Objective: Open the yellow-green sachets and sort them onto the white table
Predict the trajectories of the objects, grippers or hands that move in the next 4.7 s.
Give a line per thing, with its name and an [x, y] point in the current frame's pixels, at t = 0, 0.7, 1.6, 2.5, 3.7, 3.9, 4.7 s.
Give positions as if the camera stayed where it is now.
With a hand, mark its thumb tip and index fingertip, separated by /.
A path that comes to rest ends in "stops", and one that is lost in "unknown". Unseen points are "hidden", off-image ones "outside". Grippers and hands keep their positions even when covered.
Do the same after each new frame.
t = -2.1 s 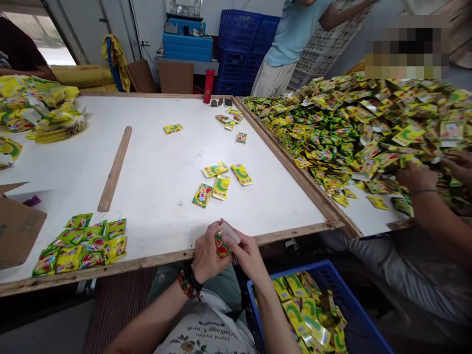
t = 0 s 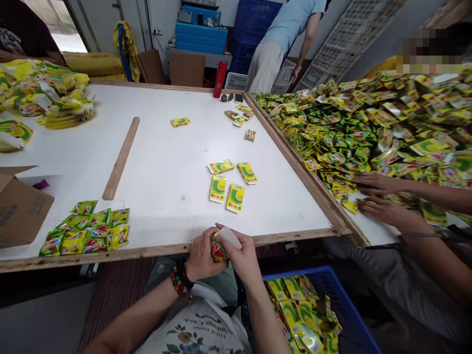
yellow-green packet: [221, 246] [219, 244] [219, 243] [302, 282] hidden hidden hidden
yellow-green packet: [218, 189] [218, 189] [218, 189] [221, 188] [212, 237] [213, 242] [221, 230]
left hand: [221, 258]/[218, 229] [225, 252]/[218, 226] [228, 256]/[221, 229] [213, 207]/[228, 196] [223, 241]/[203, 224] unknown
right hand: [217, 236]/[213, 225] [219, 234]/[214, 221] [209, 253]/[222, 217] [282, 269]/[285, 254] [219, 235]/[211, 220] [214, 233]/[208, 219] [219, 238]/[218, 216]

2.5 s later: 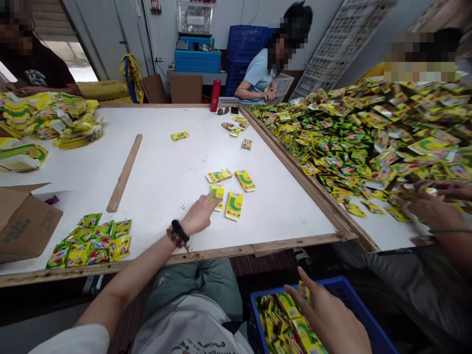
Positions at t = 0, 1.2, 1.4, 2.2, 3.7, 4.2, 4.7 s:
yellow-green packet: [217, 197] [207, 245] [208, 250] [217, 238] hidden hidden hidden
yellow-green packet: [234, 206] [234, 206] [234, 206] [234, 206] [222, 252] [223, 250] hidden
left hand: [211, 216]/[225, 205] [221, 249]/[200, 233] unknown
right hand: [283, 278]/[286, 263] [214, 242]/[208, 229] [210, 241]/[205, 228] [216, 246]/[215, 225] [224, 241]/[220, 226] [223, 241]/[216, 229] [287, 288]/[284, 276]

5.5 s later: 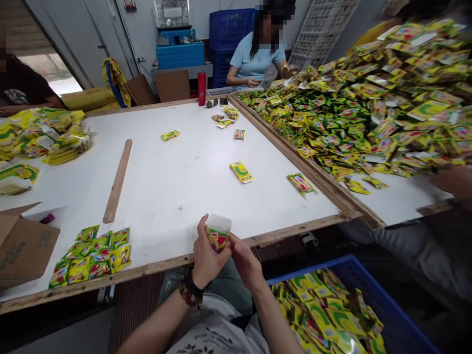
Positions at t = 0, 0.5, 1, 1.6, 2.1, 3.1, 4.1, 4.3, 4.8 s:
yellow-green packet: [218, 235] [225, 252] [225, 250] [272, 279] hidden hidden hidden hidden hidden
yellow-green packet: [301, 184] [301, 184] [301, 184] [301, 184] [301, 184] [301, 184] [298, 181] [272, 182] [225, 239]
yellow-green packet: hidden hidden [245, 204] [245, 204] [238, 215] [227, 242] hidden hidden hidden
left hand: [226, 244]/[209, 219] [228, 260]/[220, 233] [234, 262]/[224, 232] [245, 256]/[241, 227] [242, 221]/[235, 203] [237, 248]/[230, 233] [232, 241]/[237, 242] [229, 238]/[231, 224] [233, 243]/[218, 219]
right hand: [229, 245]/[217, 234] [226, 240]/[221, 225] [224, 241]/[220, 229] [271, 266]/[263, 250] [244, 223]/[238, 207] [227, 233]/[224, 223] [301, 192]/[309, 183] [276, 193]/[276, 182] [235, 234]/[232, 211]

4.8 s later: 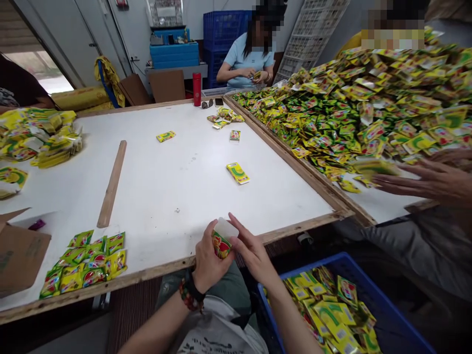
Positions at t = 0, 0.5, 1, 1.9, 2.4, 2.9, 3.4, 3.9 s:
yellow-green packet: [237, 173] [237, 173] [237, 173] [237, 173] [237, 173] [237, 173] [237, 173] [225, 232]
yellow-green packet: hidden [203, 214] [203, 214] [218, 246] [217, 251] [218, 252] hidden hidden
left hand: [231, 245]/[215, 221] [232, 253]/[220, 230] [234, 257]/[227, 231] [227, 251]/[210, 226] [228, 258]/[214, 235] [229, 258]/[220, 238] [221, 247]/[227, 243] [227, 240]/[215, 214]
right hand: [232, 236]/[229, 213] [223, 239]/[219, 227] [227, 248]/[221, 233] [224, 232]/[216, 234] [215, 252]/[209, 236] [212, 253]/[205, 234] [263, 202]/[253, 184] [226, 215]/[220, 214]

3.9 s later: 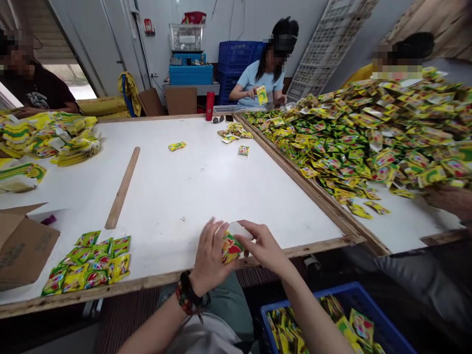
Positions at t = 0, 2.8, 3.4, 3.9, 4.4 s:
wooden stick: [123, 187] hidden hidden [226, 159] [194, 163]
yellow-green packet: [177, 147] [177, 147] [177, 147] [226, 157] [188, 228]
yellow-green packet: [243, 150] [243, 150] [243, 150] [254, 178] [269, 229]
bunch of yellow-green packets: [235, 132] [235, 132] [235, 132] [266, 164] hidden

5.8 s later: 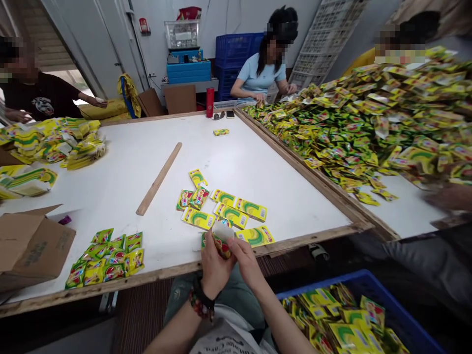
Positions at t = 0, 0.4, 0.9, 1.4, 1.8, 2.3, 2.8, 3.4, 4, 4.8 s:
yellow-green packet: [222, 241] [221, 249] [224, 251] [223, 252] hidden hidden hidden hidden hidden hidden
yellow-green packet: [199, 198] [199, 198] [199, 198] [199, 198] [201, 197] [223, 246] [227, 254] [231, 260] hidden hidden
yellow-green packet: [184, 200] [184, 200] [184, 200] [184, 200] [184, 200] [184, 200] [184, 200] [184, 200] [175, 191] [223, 246]
left hand: [233, 247]/[213, 228] [230, 250]/[215, 234] [236, 254]/[218, 231] [231, 253]/[222, 235] [209, 203]/[202, 188] [226, 249]/[215, 221] [236, 257]/[224, 236] [237, 264]/[233, 240] [180, 194]/[177, 188] [239, 256]/[213, 239]
right hand: [227, 237]/[218, 246] [227, 239]/[217, 231] [222, 239]/[217, 231] [216, 250]/[210, 235] [317, 277]/[314, 265] [228, 228]/[215, 228] [224, 250]/[220, 236] [246, 261]/[235, 244] [234, 254]/[228, 240] [230, 244]/[225, 227]

